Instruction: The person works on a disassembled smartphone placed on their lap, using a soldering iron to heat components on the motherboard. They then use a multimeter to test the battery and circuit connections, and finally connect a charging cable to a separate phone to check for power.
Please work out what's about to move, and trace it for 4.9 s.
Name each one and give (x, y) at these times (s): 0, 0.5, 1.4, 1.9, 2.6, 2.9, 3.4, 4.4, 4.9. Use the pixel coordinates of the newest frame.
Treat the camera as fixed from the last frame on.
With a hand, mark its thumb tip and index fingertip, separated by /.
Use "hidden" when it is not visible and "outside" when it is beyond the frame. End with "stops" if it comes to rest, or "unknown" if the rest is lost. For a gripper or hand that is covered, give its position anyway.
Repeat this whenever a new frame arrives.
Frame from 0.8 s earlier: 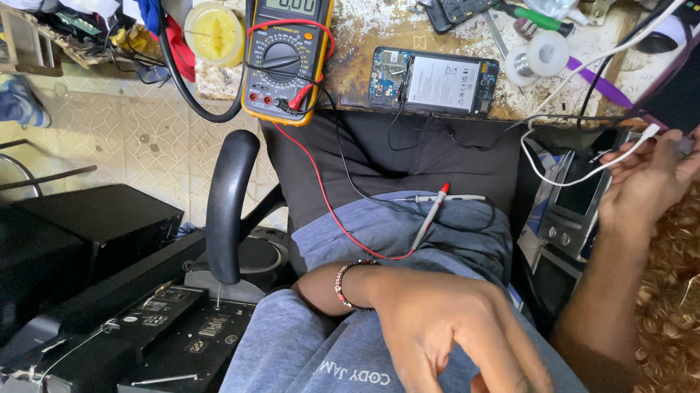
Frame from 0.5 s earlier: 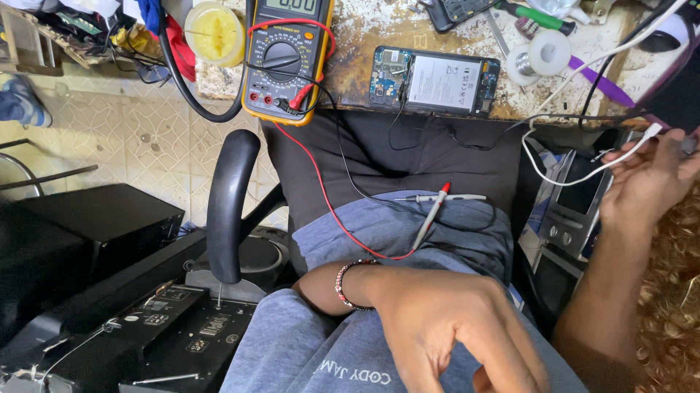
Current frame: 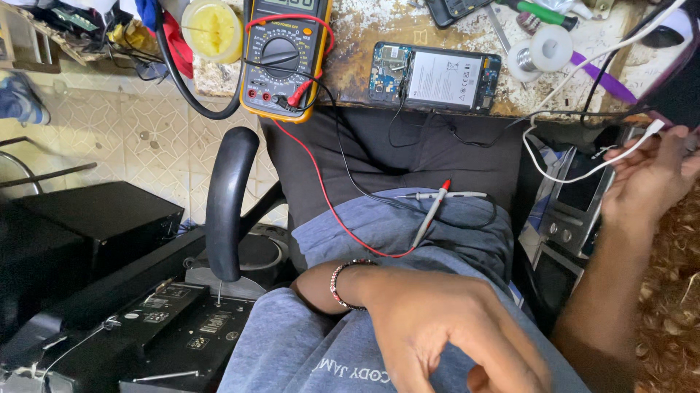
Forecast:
grey multimeter probe with red tip and red lead: (431, 214) (431, 214) (334, 159) (358, 129) (361, 122) (360, 116) (355, 117) stops
grey multimeter probe with black lead: (451, 195) (451, 195) (440, 203) (463, 228) (477, 130) (462, 74) stops
left hand: outside (410, 201)/(439, 193) (384, 144)/(380, 126) (391, 121)/(389, 104) (396, 114)/(391, 101) (394, 110)/(390, 98) stops
right hand: (678, 135)/(682, 133) (671, 189)/(645, 199) (453, 218)/(432, 212) (478, 249)/(456, 235) (457, 120)/(461, 95) (435, 71)/(434, 59) (431, 71)/(435, 68) stops

